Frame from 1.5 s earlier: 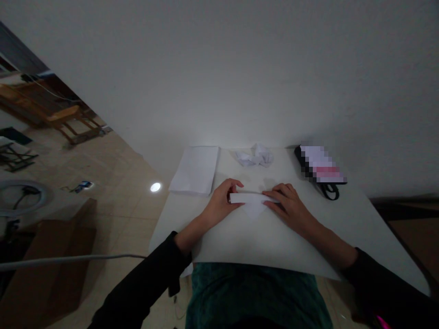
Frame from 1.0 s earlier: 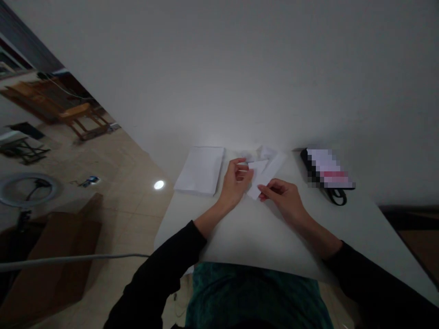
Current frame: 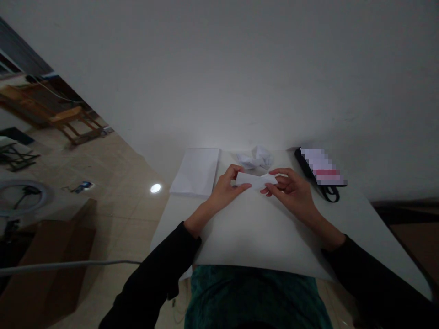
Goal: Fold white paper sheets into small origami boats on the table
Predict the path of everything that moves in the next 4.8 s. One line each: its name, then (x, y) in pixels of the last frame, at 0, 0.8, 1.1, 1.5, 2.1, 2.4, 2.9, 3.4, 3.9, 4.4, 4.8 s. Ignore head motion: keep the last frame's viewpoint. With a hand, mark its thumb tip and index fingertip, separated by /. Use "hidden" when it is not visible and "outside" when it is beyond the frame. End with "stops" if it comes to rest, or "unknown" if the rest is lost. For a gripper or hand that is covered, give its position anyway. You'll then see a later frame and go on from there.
folded white origami paper: (256, 181) (251, 182) (252, 182) (258, 186) (264, 173) (266, 180) (266, 182) (265, 181) (266, 178) (262, 182) (267, 175)
left hand: (251, 185)/(245, 175) (245, 182)/(249, 189) (247, 184)/(251, 188) (254, 195)/(255, 189) (252, 189)/(253, 175) (251, 190)/(252, 177) (249, 188)/(253, 171) (249, 188)/(252, 185) (248, 183)/(250, 179) (244, 179)/(244, 178) (246, 183)/(249, 178)
right hand: (267, 187)/(270, 175) (263, 191)/(262, 189) (265, 185)/(266, 184) (271, 180)/(284, 179) (282, 172)/(293, 176) (281, 172)/(287, 177) (279, 175)/(284, 179) (278, 174)/(284, 178) (282, 172)/(287, 176) (277, 181)/(277, 180) (283, 174)/(283, 173)

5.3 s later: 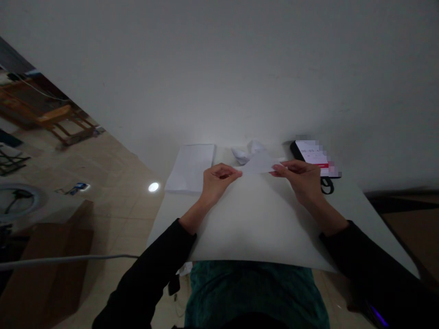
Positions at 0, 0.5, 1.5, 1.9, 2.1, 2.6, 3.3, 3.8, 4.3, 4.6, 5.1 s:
folded white origami paper: (261, 164) (252, 169) (239, 176) (241, 177) (241, 178) (241, 177) (241, 177) (253, 169) (253, 169) (253, 169) (256, 165)
left hand: (241, 173)/(235, 171) (245, 171)/(249, 174) (248, 176)/(259, 176) (250, 178)/(260, 178) (249, 178)/(258, 193) (249, 178)/(260, 181) (245, 175)/(264, 185) (240, 167)/(245, 176) (241, 169)/(239, 165) stops
right hand: (275, 167)/(278, 162) (263, 177)/(263, 174) (265, 172)/(257, 186) (258, 182)/(257, 189) (259, 179)/(256, 188) (255, 185)/(258, 195) (255, 184)/(256, 199) (266, 173)/(266, 184) (265, 174)/(268, 181) (264, 175)/(267, 181) (273, 170)/(268, 180)

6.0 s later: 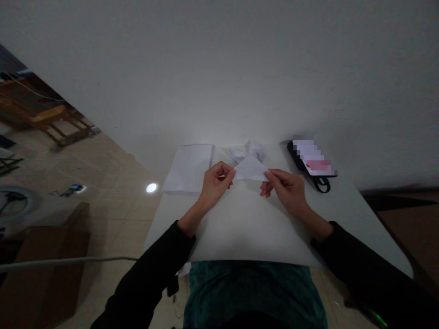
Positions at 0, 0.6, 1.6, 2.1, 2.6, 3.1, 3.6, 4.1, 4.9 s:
folded white origami paper: (250, 169) (254, 166) (240, 175) (243, 176) (254, 186) (256, 188) (264, 184) (245, 180) (256, 183)
left hand: (238, 171)/(233, 175) (238, 170)/(235, 171) (250, 184)/(246, 159) (252, 185)/(247, 159) (259, 200)/(260, 168) (251, 188)/(260, 171) (257, 191)/(259, 172) (243, 179)/(247, 168) (241, 176)/(240, 177)
right hand: (267, 175)/(261, 178) (271, 170)/(266, 175) (253, 185)/(252, 174) (254, 188)/(251, 181) (256, 190)/(251, 181) (263, 185)/(255, 174) (264, 176)/(261, 170) (251, 196)/(246, 171) (267, 171)/(268, 170)

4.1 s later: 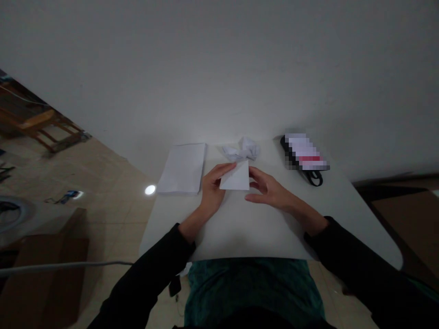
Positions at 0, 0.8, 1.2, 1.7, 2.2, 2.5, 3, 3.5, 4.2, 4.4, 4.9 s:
folded white origami paper: (237, 178) (248, 181) (246, 179) (246, 176) (247, 178) (251, 184) (251, 188) (255, 190) (253, 188) (255, 190) (242, 201)
left hand: (236, 178)/(239, 167) (233, 175)/(232, 175) (250, 183)/(250, 175) (244, 178)/(245, 176) (246, 180)/(235, 172) (251, 185)/(242, 172) (253, 189)/(250, 189) (250, 187)/(251, 186) (245, 181)/(246, 197) (251, 186)/(246, 174) (240, 203)/(238, 188)
right hand: (244, 195)/(238, 169) (259, 168)/(260, 167) (257, 172)/(261, 172) (257, 170)/(259, 171) (257, 170)/(254, 169) (249, 182)/(249, 179) (252, 175)/(252, 176) (256, 174)/(257, 181) (255, 174)/(254, 177) (254, 175)/(255, 179) (246, 189)/(247, 177)

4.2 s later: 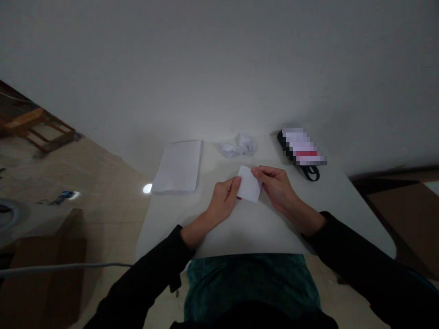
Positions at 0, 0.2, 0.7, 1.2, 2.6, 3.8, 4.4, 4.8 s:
folded white origami paper: (249, 185) (252, 187) (238, 198) (236, 211) (234, 217) stops
left hand: (241, 178)/(243, 194) (247, 182)/(242, 170) (236, 200)/(234, 185) (236, 234)/(239, 219) (225, 215)/(225, 217) (222, 217)/(232, 207) (224, 222)/(233, 208) (225, 220)/(233, 208)
right hand: (251, 170)/(251, 173) (251, 172)/(252, 175) (242, 186)/(244, 174) (239, 207)/(235, 207) (239, 208)/(244, 213) (237, 202)/(244, 208) (239, 214)/(233, 207) (241, 226)/(235, 213)

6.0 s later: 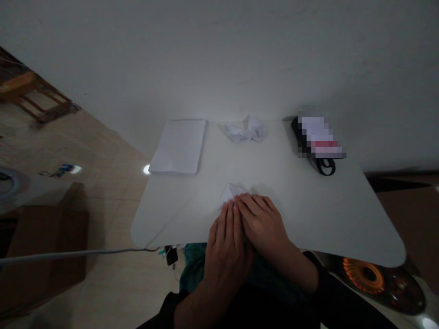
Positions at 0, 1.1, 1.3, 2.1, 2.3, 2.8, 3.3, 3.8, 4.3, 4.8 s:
folded white origami paper: (235, 196) (239, 243) (256, 219) (236, 172) (235, 173) (237, 168) stops
left hand: (244, 238)/(241, 208) (232, 151)/(240, 149) (266, 101)/(276, 110) (237, 166)/(224, 164) (236, 169)/(232, 168) (234, 181)/(235, 181) (235, 166)/(230, 170) (237, 170)/(232, 161) (238, 171)/(239, 167) (237, 171)/(239, 169)
right hand: (241, 210)/(233, 201) (248, 247)/(239, 241) (258, 221)/(254, 227) (249, 181)/(240, 176) (247, 181)/(239, 179) (245, 177)/(240, 177) (245, 168)/(248, 173) (244, 168)/(249, 173) (245, 167)/(249, 173) (245, 180)/(236, 175)

